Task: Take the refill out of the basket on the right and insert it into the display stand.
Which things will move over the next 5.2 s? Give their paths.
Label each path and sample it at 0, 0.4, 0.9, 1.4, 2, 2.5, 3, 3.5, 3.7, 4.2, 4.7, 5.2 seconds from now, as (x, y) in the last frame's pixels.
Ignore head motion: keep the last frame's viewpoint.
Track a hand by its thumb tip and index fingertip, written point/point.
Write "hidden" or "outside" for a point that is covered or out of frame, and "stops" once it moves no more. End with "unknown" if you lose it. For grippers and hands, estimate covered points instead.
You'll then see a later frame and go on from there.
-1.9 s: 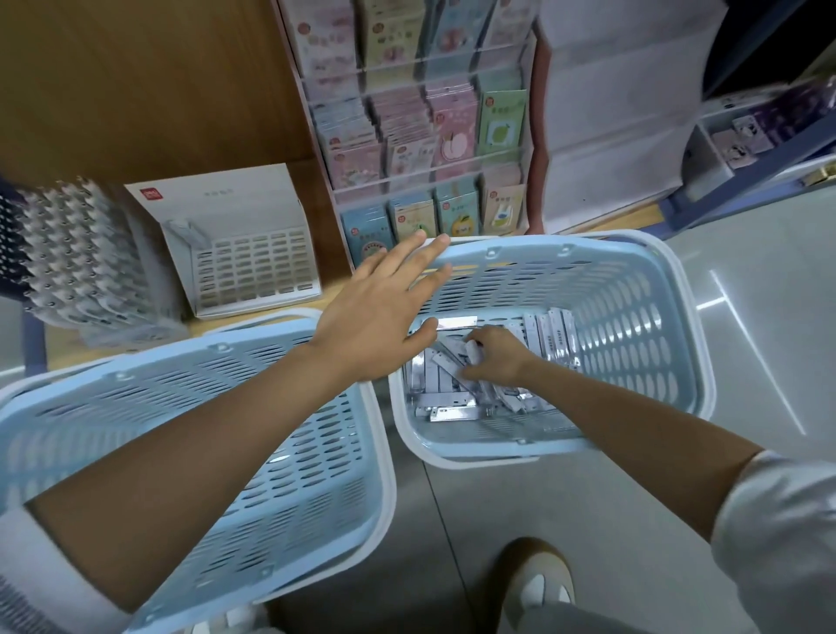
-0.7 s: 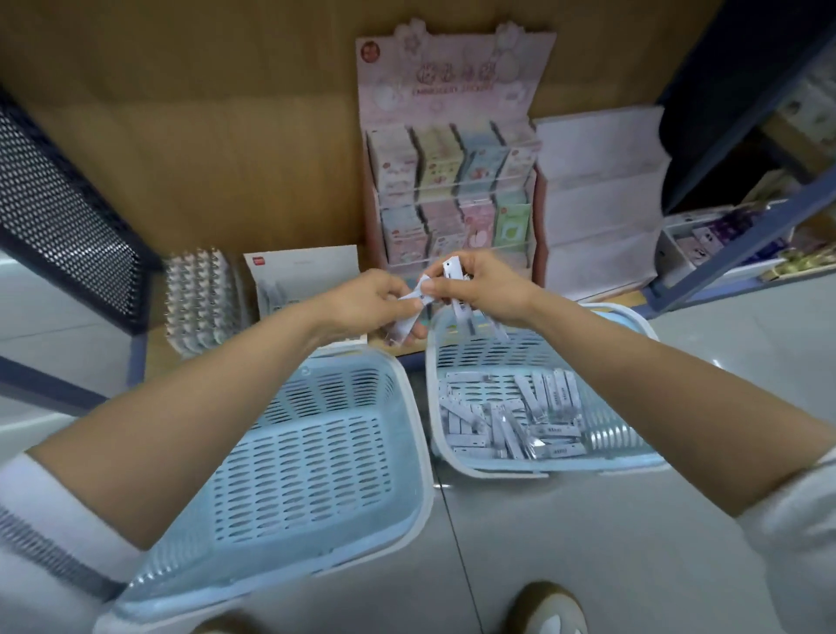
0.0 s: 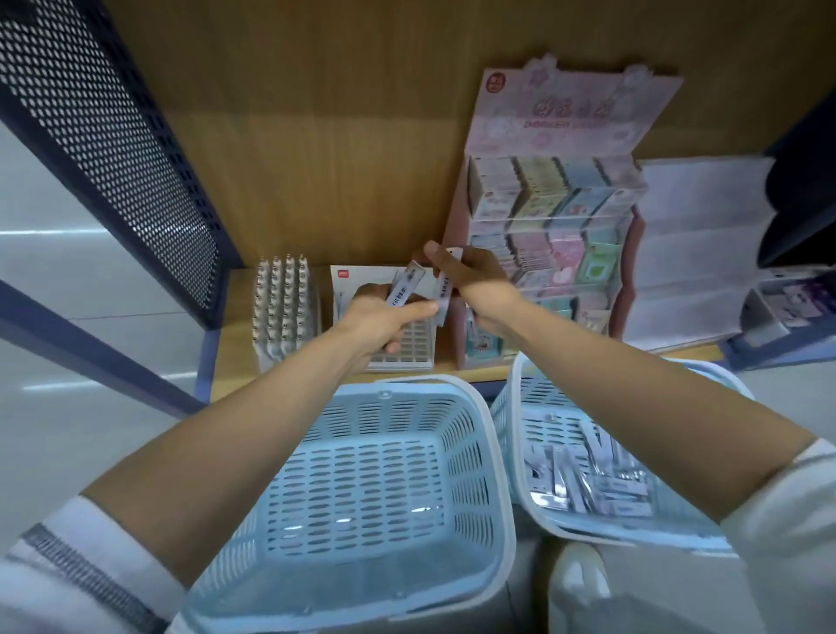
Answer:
slim white refill case: (445, 288) (408, 278) (392, 274) (368, 290) (365, 277) (366, 291) (352, 305) (349, 297) stops
slim white refill case: (406, 284) (327, 280) (327, 264) (327, 277) (320, 272) (314, 270) (307, 269) (306, 268) (307, 266) (310, 268) (314, 272) (320, 280)
slim white refill case: (401, 286) (319, 284) (322, 267) (318, 278) (309, 275) (302, 271) (296, 270) (294, 269) (295, 268) (298, 268) (297, 271) (296, 274)
left hand: (442, 306)/(415, 318) (346, 284)/(342, 287) (337, 271)/(336, 272) (341, 280)/(335, 293) (334, 269)/(336, 285) (316, 259)/(325, 286) (309, 261)/(321, 281) (308, 262)/(321, 280) (310, 263)/(322, 280) (315, 264)/(324, 284) (319, 271)/(319, 291) (323, 279)/(314, 293)
right hand: (423, 246)/(418, 263) (406, 261)/(408, 262) (395, 259)/(393, 261) (375, 272)/(370, 269) (379, 262)/(375, 254) (368, 286)/(381, 281) (364, 306)/(368, 293) (365, 293)/(372, 288) (365, 297)/(371, 292) (358, 297)/(363, 291) (366, 296)/(364, 289) (367, 295)/(363, 291)

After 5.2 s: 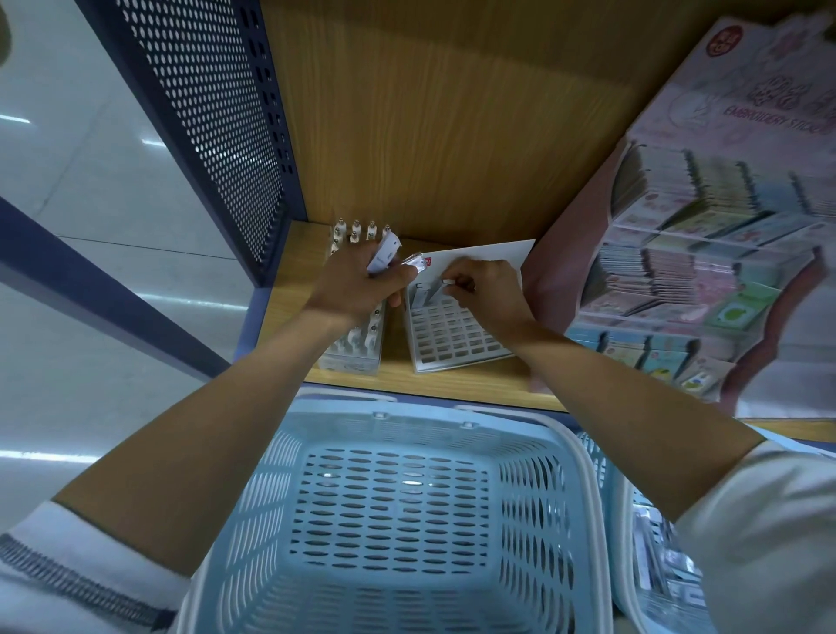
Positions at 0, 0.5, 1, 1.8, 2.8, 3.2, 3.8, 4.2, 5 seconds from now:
slim white refill case: hidden hidden hidden (498, 317) (480, 275) (485, 302) (463, 294) (465, 290) (458, 288)
slim white refill case: (411, 265) (410, 268) (411, 268) (426, 260) (442, 268) (410, 251) stops
slim white refill case: (384, 252) (387, 260) (386, 260) (403, 253) (431, 268) (396, 252) stops
left hand: (414, 264)/(402, 281) (415, 270)/(404, 289) (415, 268)/(401, 288) (441, 255)/(416, 283) (458, 298)/(443, 299) (428, 259)/(411, 277) (426, 257)/(408, 279) stops
right hand: (450, 287)/(445, 282) (443, 284)/(439, 280) (444, 293)/(439, 287) (502, 285)/(490, 275) (493, 248)/(475, 242) (504, 282)/(497, 275) (471, 295)/(472, 287) (473, 289)/(472, 284) (466, 287)/(463, 283)

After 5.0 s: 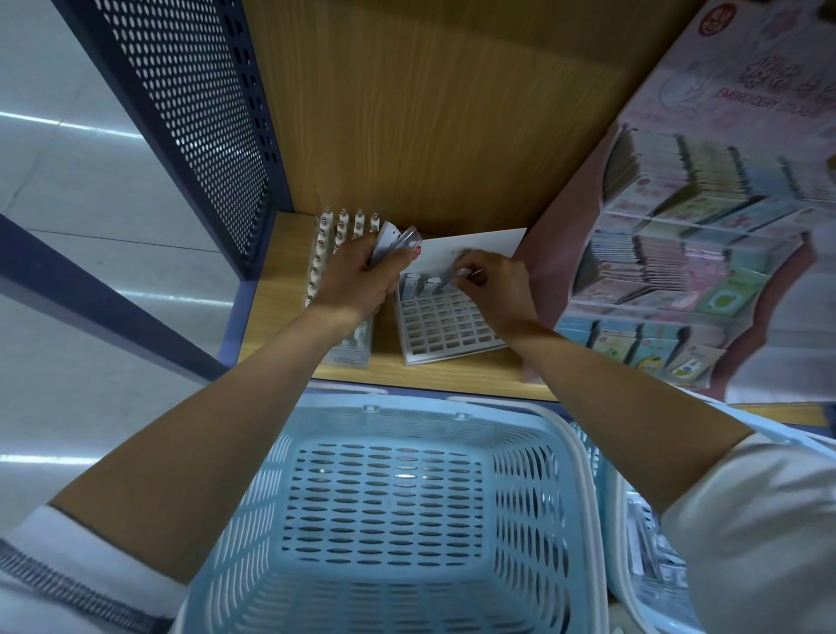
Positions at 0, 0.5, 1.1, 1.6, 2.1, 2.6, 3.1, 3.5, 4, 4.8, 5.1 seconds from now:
slim white refill case: (402, 242) (402, 242) (444, 250) (445, 261) (476, 267) (481, 275) (480, 279) (471, 277) stops
slim white refill case: (384, 241) (385, 240) (419, 241) (402, 233) (404, 246) (385, 246) (390, 241) (400, 245) (411, 250) (448, 255) (495, 253)
left hand: (415, 247)/(396, 272) (415, 244)/(397, 273) (452, 259)/(453, 263) (444, 255)/(438, 263) (441, 252)/(435, 270) (408, 257)/(411, 268) (415, 248)/(414, 263) (397, 251)/(405, 253) (405, 260)/(416, 253) (447, 265)/(437, 257) (448, 268)/(457, 224)
right hand: (457, 277)/(454, 273) (445, 283)/(446, 276) (457, 243)/(450, 238) (457, 283)/(455, 282) (482, 244)/(492, 247) (489, 261)/(492, 257) (470, 280)/(471, 273) (469, 280)/(462, 277) (468, 284)/(461, 279) (460, 252)/(453, 248) (520, 232)/(518, 237)

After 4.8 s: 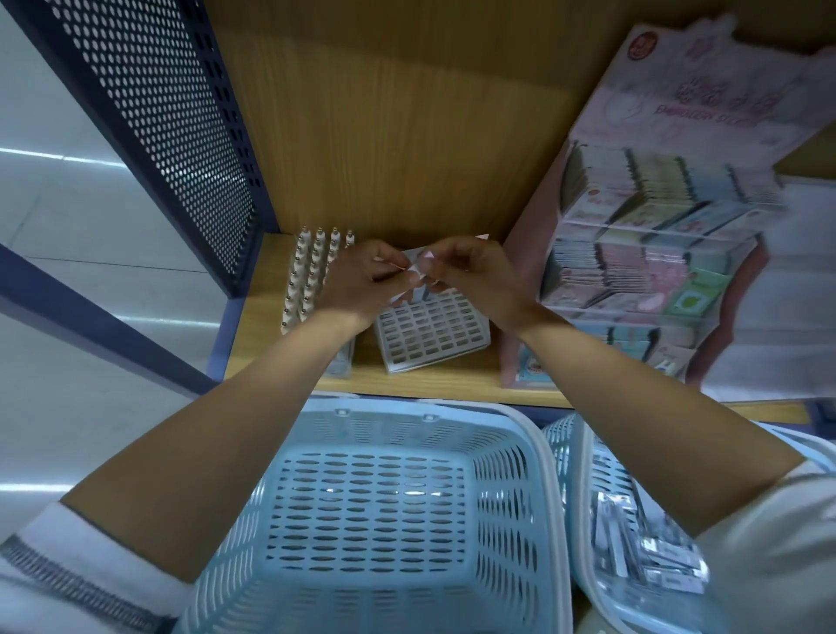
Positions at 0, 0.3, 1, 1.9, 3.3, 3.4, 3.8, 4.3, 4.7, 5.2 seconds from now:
slim white refill case: (415, 267) (463, 263) (463, 281) (462, 281) (454, 280) (454, 281) (460, 284) (467, 288) stops
left hand: (415, 275)/(405, 268) (418, 279)/(426, 237) (407, 288)/(440, 239) (397, 289)/(421, 236) (395, 280)/(417, 228) (393, 279)/(418, 228) (462, 286)/(479, 248) (640, 437)/(663, 387) (634, 427)/(656, 386) (632, 427)/(656, 387)
right hand: (426, 263)/(420, 260) (485, 243)/(483, 248) (468, 280)/(460, 281) (459, 285)/(455, 284) (455, 289)/(443, 273) (453, 291)/(440, 272) (525, 264)/(511, 252) (632, 452)/(632, 464) (557, 493)/(561, 461) (544, 498)/(559, 473)

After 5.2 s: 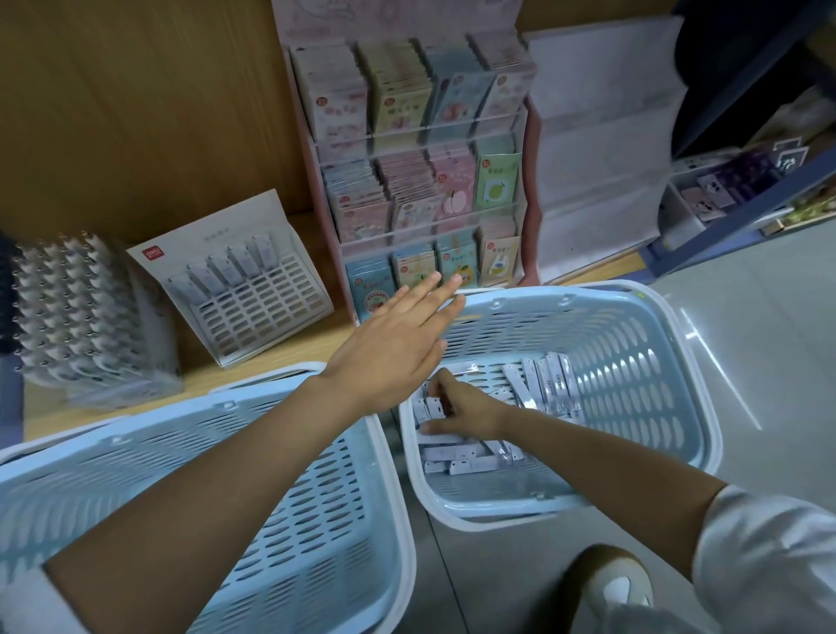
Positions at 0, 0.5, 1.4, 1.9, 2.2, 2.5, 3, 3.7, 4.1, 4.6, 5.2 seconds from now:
white slotted display stand: (239, 281) (239, 281) (239, 281) (239, 281) (239, 281) (239, 281) (239, 281) (242, 297) stops
slim white refill case: (432, 408) (435, 408) (423, 256) (287, 302) (281, 299) (262, 245) (265, 228) (280, 246) (273, 253) stops
slim white refill case: (432, 408) (435, 408) (437, 231) (290, 274) (257, 278) (196, 267) (145, 232) (148, 235) (154, 236) (146, 236) (144, 236)
slim white refill case: (432, 408) (435, 408) (432, 232) (287, 275) (251, 273) (183, 264) (139, 225) (123, 233) (129, 233) (118, 235) (115, 236)
left hand: (445, 334)/(461, 287) (444, 333)/(462, 287) (432, 288)/(438, 295) (305, 300)/(311, 329) (269, 286)/(298, 296) (198, 288)/(213, 283) (140, 231)/(170, 265) (132, 233)/(154, 262) (133, 235)/(159, 257) (134, 239)/(144, 266) (133, 239)/(140, 269)
right hand: (419, 427)/(432, 397) (424, 426)/(448, 423) (408, 229)/(409, 248) (280, 269)/(284, 242) (273, 266)/(271, 250) (261, 209)/(251, 192) (281, 222)/(267, 244) (287, 238)/(281, 243) (279, 247)/(271, 249) (278, 250)/(270, 254) (277, 248)/(269, 245)

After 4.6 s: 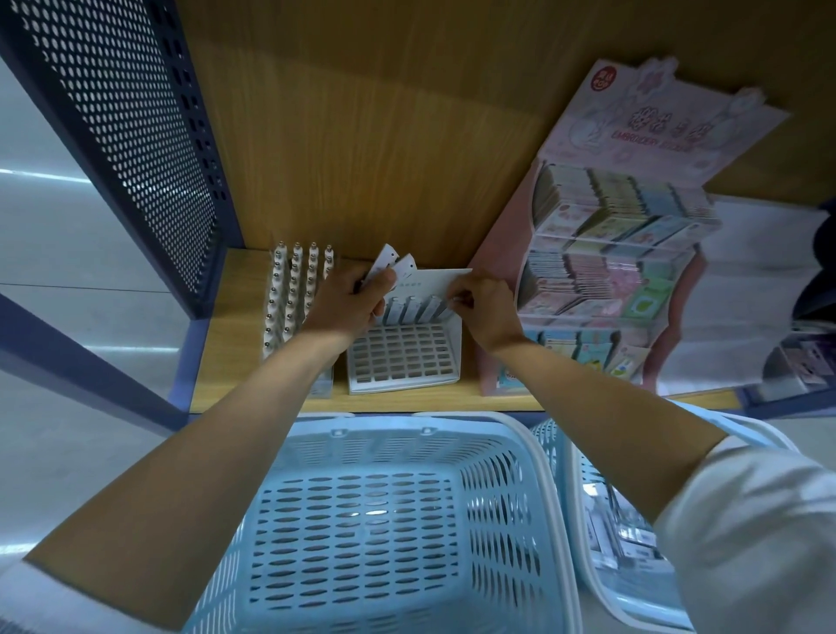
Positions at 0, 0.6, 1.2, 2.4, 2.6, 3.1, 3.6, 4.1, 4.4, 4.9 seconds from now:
slim white refill case: (401, 269) (401, 270) (401, 270) (403, 276) (398, 281) (416, 277) (370, 313) (365, 316) (362, 318) (358, 320)
slim white refill case: (381, 263) (380, 263) (381, 265) (382, 269) (384, 271) (322, 274) (320, 284) stops
left hand: (389, 268)/(390, 292) (389, 269)/(389, 294) (390, 270)/(392, 290) (392, 274)/(387, 303) (386, 277)/(395, 298) (320, 281)/(338, 302) (320, 291)/(322, 306) (317, 290)/(320, 305) (315, 289)/(321, 305) (319, 290)/(324, 299)
right hand: (456, 302)/(449, 303) (457, 300)/(450, 295) (463, 300)/(455, 301) (449, 298)/(453, 295) (450, 275)/(449, 276) (438, 261)/(439, 256) (381, 309)/(376, 306) (377, 309)/(369, 308) (372, 312)/(364, 312) (358, 308)/(352, 307)

